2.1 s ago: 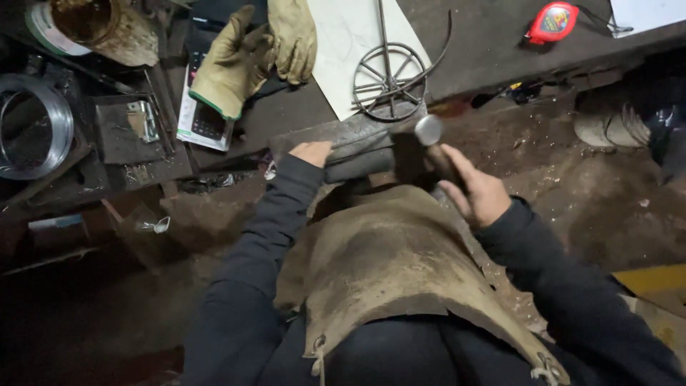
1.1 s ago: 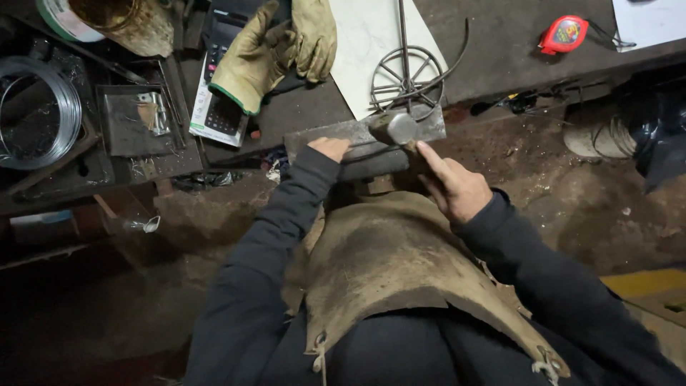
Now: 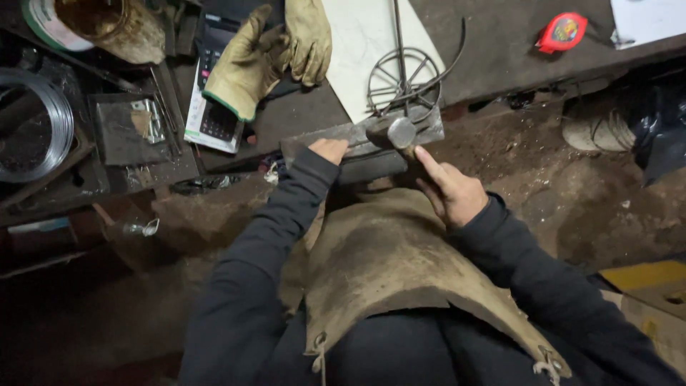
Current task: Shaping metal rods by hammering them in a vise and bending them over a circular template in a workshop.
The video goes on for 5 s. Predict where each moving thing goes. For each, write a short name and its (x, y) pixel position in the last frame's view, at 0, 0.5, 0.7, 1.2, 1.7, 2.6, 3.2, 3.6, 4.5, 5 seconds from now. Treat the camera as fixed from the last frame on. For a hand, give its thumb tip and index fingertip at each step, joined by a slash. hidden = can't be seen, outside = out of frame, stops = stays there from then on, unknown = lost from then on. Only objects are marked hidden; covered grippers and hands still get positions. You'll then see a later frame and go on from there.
hammer with wooden handle: (413, 153) (402, 150) (431, 150) (531, 30) outside stops
loose curved metal rod: (367, 153) (361, 152) (373, 159) (383, 124) (437, 93) (453, 86) (450, 71) (452, 69) (449, 78) (450, 78)
left hand: (344, 151)/(340, 152) (344, 152)/(343, 152) (347, 158)/(348, 153) (386, 147)/(388, 147) (478, 105)/(470, 105) (399, 104)/(397, 105) (400, 110)/(392, 103) (400, 107)/(394, 101) (400, 103)/(395, 99) (394, 105)/(391, 100)
right hand: (421, 183)/(419, 146) (413, 181)/(408, 144) (440, 177)/(443, 140) (555, 47)/(561, 11) (518, 105)/(501, 101) (480, 30)/(470, 33) (468, 13)/outside (474, 12)/outside (467, 43)/(479, 54) (467, 41)/(478, 57)

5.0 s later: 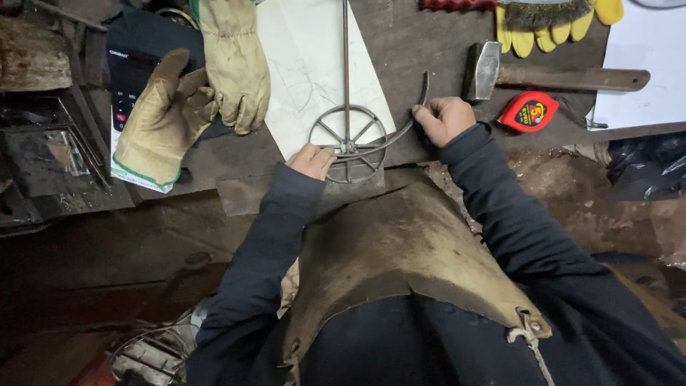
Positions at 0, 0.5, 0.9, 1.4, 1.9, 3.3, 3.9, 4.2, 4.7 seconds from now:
loose curved metal rod: (393, 143) (394, 142) (396, 145) (394, 154) (383, 178) (393, 152) (392, 144) stops
left hand: (332, 159)/(330, 153) (332, 161)/(330, 152) (334, 167)/(334, 159) (345, 190)/(347, 159) (359, 184)/(360, 176) (341, 173)/(346, 165) (337, 166)/(343, 158) stops
right hand: (416, 108)/(428, 121) (416, 108)/(428, 124) (420, 107)/(433, 125) (419, 116)/(426, 136) (383, 172)/(389, 197) (416, 120)/(417, 132) (414, 115)/(426, 126) stops

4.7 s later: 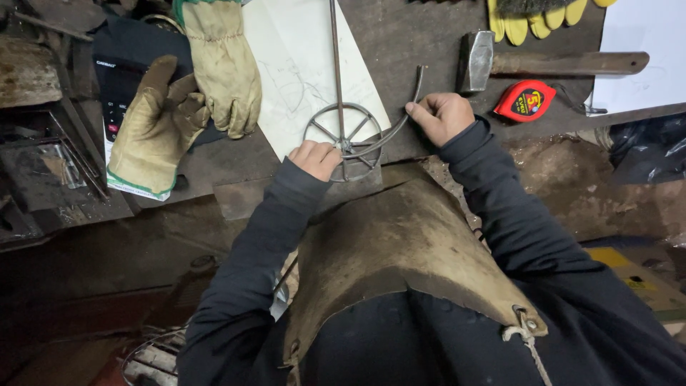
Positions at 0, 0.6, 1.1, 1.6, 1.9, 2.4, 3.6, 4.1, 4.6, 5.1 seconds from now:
loose curved metal rod: (386, 139) (387, 139) (387, 139) (385, 141) (385, 141) (385, 141) (386, 228) (392, 174) (332, 143) (337, 136)
left hand: (334, 162)/(337, 154) (333, 162)/(337, 155) (334, 163)/(336, 151) (339, 162)/(337, 154) (338, 163)/(337, 155) (338, 162)/(337, 154) (367, 241)/(360, 231) (358, 204)/(358, 191) (323, 176)/(321, 167) (319, 179)/(314, 170)
right hand: (408, 108)/(422, 118) (408, 110)/(424, 122) (404, 113)/(419, 126) (404, 113)/(421, 126) (404, 113)/(421, 127) (404, 113)/(420, 127) (401, 215)/(403, 187) (397, 170)/(387, 177) (403, 121)/(401, 126) (403, 119)/(400, 124)

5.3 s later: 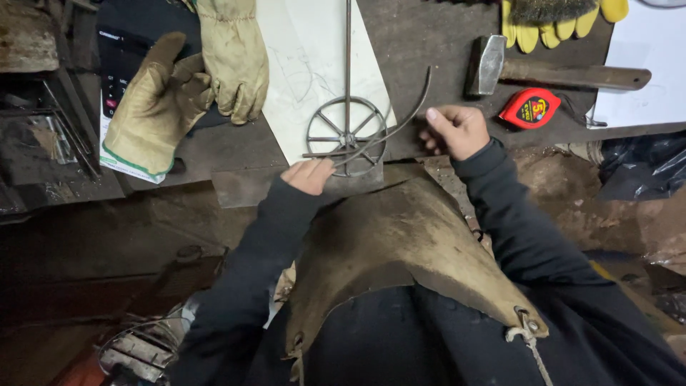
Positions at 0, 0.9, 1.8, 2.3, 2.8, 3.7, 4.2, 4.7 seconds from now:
hammer with wooden handle: (550, 73) (550, 73) (550, 73) (550, 73) (550, 73) (550, 73) (525, 68) (439, 137)
loose curved metal rod: (370, 146) (397, 135) (397, 136) (395, 136) (395, 134) (379, 176) (302, 201) (240, 208)
left hand: (333, 172)/(328, 169) (350, 155)/(357, 144) (336, 153)/(345, 143) (334, 153)/(336, 142) (332, 150)/(334, 143) (380, 182)/(389, 171) (305, 232)/(313, 239) (218, 213)/(228, 224)
right hand: (428, 116)/(427, 127) (430, 98)/(432, 110) (430, 95)/(436, 113) (429, 96)/(434, 111) (429, 94)/(435, 110) (459, 141)/(457, 141) (520, 88)/(553, 69) unknown

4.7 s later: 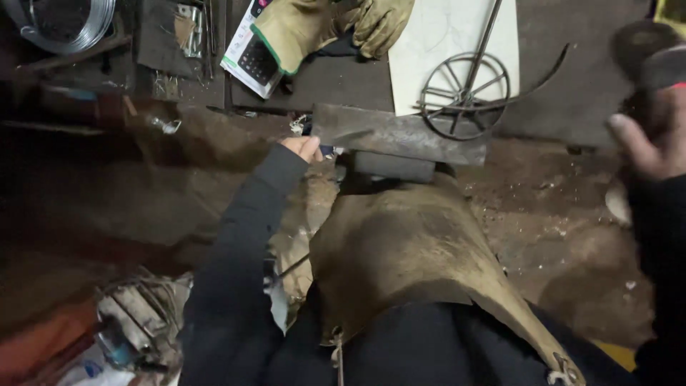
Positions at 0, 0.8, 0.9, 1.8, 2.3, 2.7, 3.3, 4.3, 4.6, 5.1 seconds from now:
hammer with wooden handle: (565, 107) (401, 180) (394, 182) (350, 146) (356, 141) (362, 140) (550, 104) (629, 74) stops
loose curved metal rod: (334, 139) (329, 123) (329, 123) (329, 125) (328, 126) (330, 127) (327, 144) (514, 125) (516, 113) (527, 90)
left hand: (315, 136)/(315, 154) (314, 121)/(306, 125) (315, 120)/(307, 118) (322, 121)/(312, 128) (323, 121)/(311, 129) (321, 125)/(312, 135) (306, 129)/(311, 138) (477, 118)/(482, 110) (451, 116)/(452, 108) (466, 94)/(473, 87)

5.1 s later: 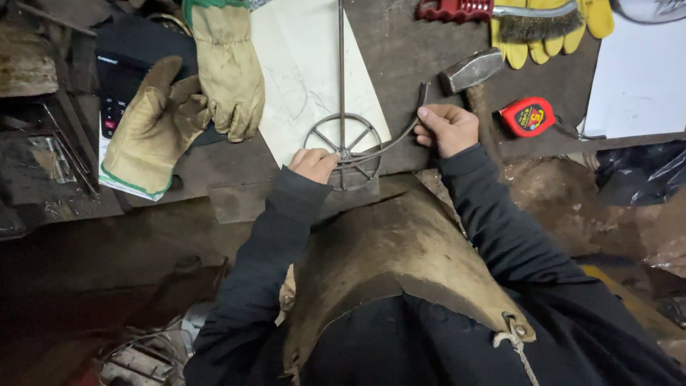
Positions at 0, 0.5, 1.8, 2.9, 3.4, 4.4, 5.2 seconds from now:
loose curved metal rod: (387, 148) (391, 146) (389, 148) (388, 148) (390, 147) (387, 149) (378, 194)
left hand: (332, 167)/(337, 158) (334, 164)/(336, 158) (337, 170)/(332, 166) (329, 172)/(328, 162) (331, 171)/(328, 162) (332, 170)/(330, 162) (366, 228)/(364, 205)
right hand: (424, 111)/(422, 112) (423, 108)/(425, 117) (422, 107)/(423, 116) (422, 107)/(423, 117) (423, 106)/(425, 116) (419, 111)/(421, 120) (393, 183)/(389, 166)

